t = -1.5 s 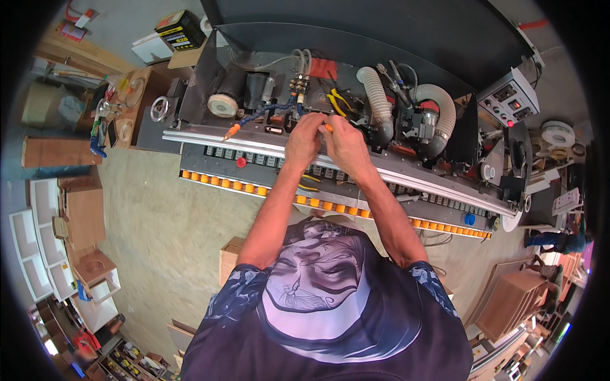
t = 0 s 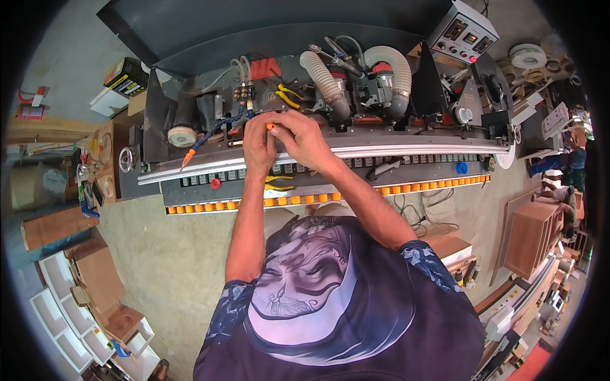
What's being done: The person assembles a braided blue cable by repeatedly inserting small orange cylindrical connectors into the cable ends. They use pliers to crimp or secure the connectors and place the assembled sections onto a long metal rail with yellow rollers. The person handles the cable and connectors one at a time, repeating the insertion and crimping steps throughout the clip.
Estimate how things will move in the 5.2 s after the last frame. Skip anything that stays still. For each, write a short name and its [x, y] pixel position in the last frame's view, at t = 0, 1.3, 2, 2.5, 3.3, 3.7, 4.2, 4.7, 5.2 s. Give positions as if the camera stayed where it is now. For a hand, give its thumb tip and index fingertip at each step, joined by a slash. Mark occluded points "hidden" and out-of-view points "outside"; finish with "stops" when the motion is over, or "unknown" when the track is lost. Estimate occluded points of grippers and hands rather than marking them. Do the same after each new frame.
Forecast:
left hand: [276, 126]/[276, 116] [275, 126]/[268, 118] [275, 126]/[270, 118] [274, 128]/[272, 122] [280, 133]/[278, 126] [283, 134]/[281, 128] [277, 133]/[277, 126] [280, 139]/[274, 124] [282, 136]/[281, 127]
right hand: [276, 132]/[270, 120] [298, 142]/[294, 128] [320, 205]/[318, 202] [314, 190]/[312, 191] [294, 180]/[291, 179] [296, 156]/[297, 145] [282, 142]/[284, 137] stops

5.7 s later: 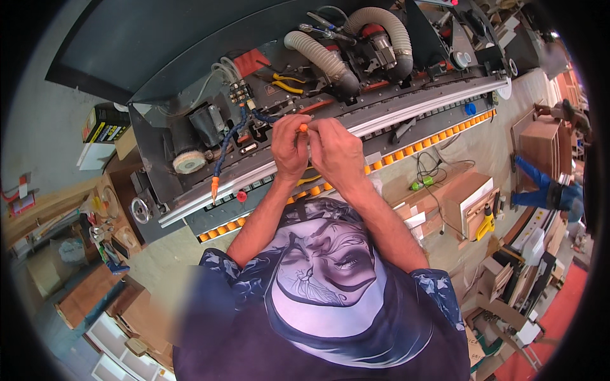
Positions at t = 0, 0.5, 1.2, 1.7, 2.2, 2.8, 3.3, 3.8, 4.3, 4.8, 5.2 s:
blue segmented hose with orange nozzle: [284, 123] [281, 123] [288, 123] [285, 127] [298, 127] [283, 123] [278, 121] [283, 123] [276, 123] [273, 120] [275, 126]
left hand: [306, 128]/[305, 120] [307, 130]/[307, 120] [301, 128]/[298, 117] [301, 131]/[293, 119] [294, 126]/[287, 113] [300, 130]/[291, 115] [232, 125]/[221, 112] [251, 114]/[246, 108] [251, 110]/[223, 94] [261, 105]/[236, 91] [257, 102]/[243, 91]
right hand: [314, 135]/[314, 129] [312, 136]/[318, 131] [306, 139]/[310, 130] [300, 141]/[304, 132] [308, 134]/[315, 127] [338, 158]/[342, 156] [348, 153]/[353, 151] [305, 108]/[297, 123] [293, 114]/[291, 124] [288, 120]/[289, 126] [289, 134]/[284, 134]

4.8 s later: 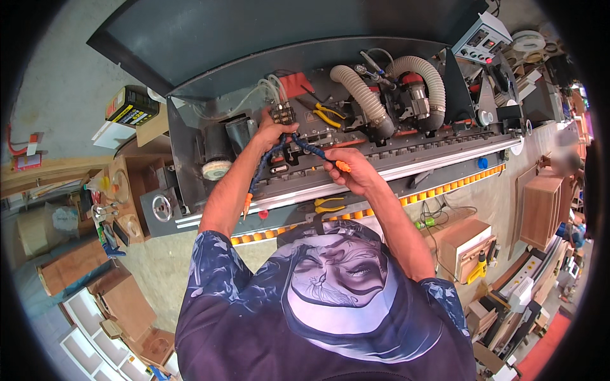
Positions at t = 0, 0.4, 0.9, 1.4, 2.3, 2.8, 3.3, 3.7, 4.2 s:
blue segmented hose with orange nozzle: [319, 153] [320, 159] [322, 165] [319, 163] [324, 159] [324, 159] [334, 152] [328, 156] [298, 165]
blue segmented hose with brass-tipped nozzle: [261, 167] [257, 166] [263, 158] [258, 161] [255, 155] [256, 155] [247, 142] [244, 151] [224, 149]
valve block with clear tubes: [283, 115] [282, 113] [287, 106] [287, 106] [289, 104] [290, 105] [291, 101] [284, 105] [273, 108]
left hand: [297, 128]/[273, 108] [295, 125]/[281, 110] [299, 115]/[298, 116] [301, 109]/[301, 115] [290, 94]/[300, 105] [291, 95]/[301, 107] [287, 91]/[301, 108] [290, 98]/[299, 110] [282, 102]/[288, 108]
right hand: [328, 153]/[327, 159] [327, 167]/[321, 165] [327, 191]/[324, 170] [330, 184]/[326, 172] [339, 174]/[333, 184] [340, 173]/[333, 185] [313, 108]/[303, 121] [309, 110]/[308, 121] [325, 109]/[334, 102]

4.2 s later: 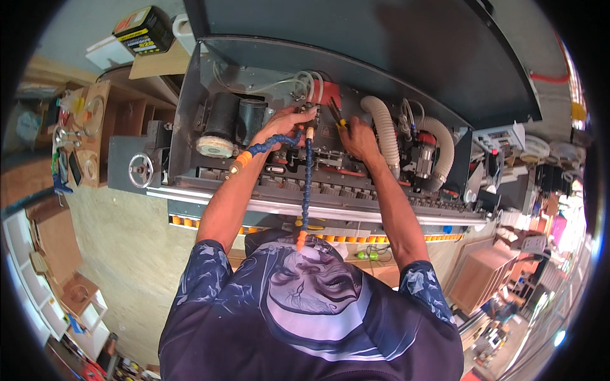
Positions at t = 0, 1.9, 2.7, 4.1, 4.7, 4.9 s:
blue segmented hose with orange nozzle: [308, 181] [300, 183] [282, 177] [299, 171] [336, 177] [346, 169]
blue segmented hose with brass-tipped nozzle: [264, 147] [270, 133] [253, 119] [262, 110] [276, 116] [280, 123]
valve block with clear tubes: [307, 112] [307, 110] [305, 114] [317, 107] stops
yellow-handled pliers: [341, 122] [334, 140] [334, 135] [338, 128] [345, 139] [345, 139]
left hand: [315, 109]/[311, 115] [320, 113]/[313, 120] [314, 106]/[308, 119] [320, 94]/[315, 111] stops
right hand: [341, 130]/[351, 127] [336, 151]/[342, 149] [334, 146]/[342, 143] [335, 141]/[347, 133] [334, 181]/[330, 185] [341, 182]/[351, 182]

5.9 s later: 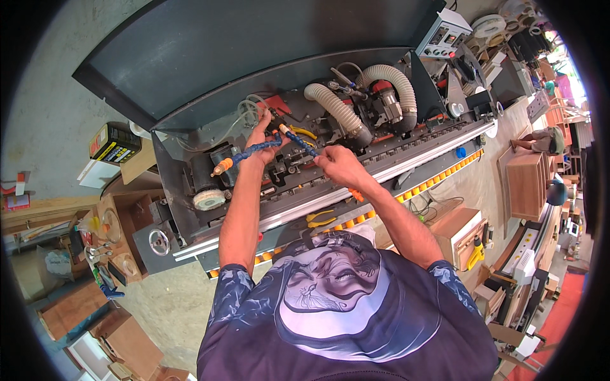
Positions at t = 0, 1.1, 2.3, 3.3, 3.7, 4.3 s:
blue segmented hose with orange nozzle: [321, 161] [320, 165] [316, 165] [309, 167] [314, 167] [309, 171]
blue segmented hose with brass-tipped nozzle: [247, 153] [246, 156] [249, 158] [232, 159] [228, 160] [242, 161]
right hand: [317, 160]/[322, 167] [321, 162]/[316, 170] [305, 174]/[320, 168] [296, 170]/[311, 174] [306, 160]/[305, 169] [305, 155]/[302, 166]

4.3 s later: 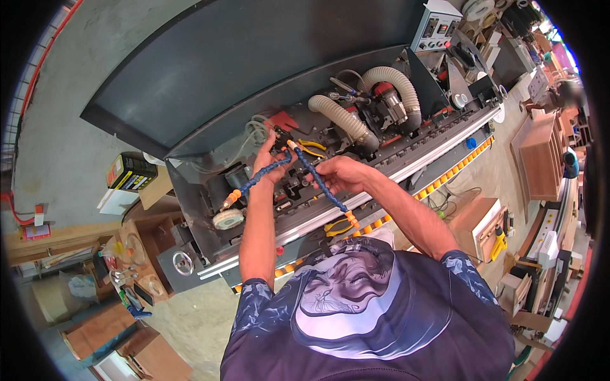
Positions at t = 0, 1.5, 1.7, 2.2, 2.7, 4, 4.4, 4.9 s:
blue segmented hose with orange nozzle: [320, 183] [320, 184] [321, 185] [325, 182] [321, 186] [325, 186] [325, 187] [338, 189]
right hand: [315, 168]/[313, 179] [308, 169]/[312, 180] [313, 171]/[312, 179] [311, 166]/[319, 171] [306, 179]/[318, 179] [315, 173]/[326, 181] [309, 175]/[319, 172] [329, 181]/[332, 179]

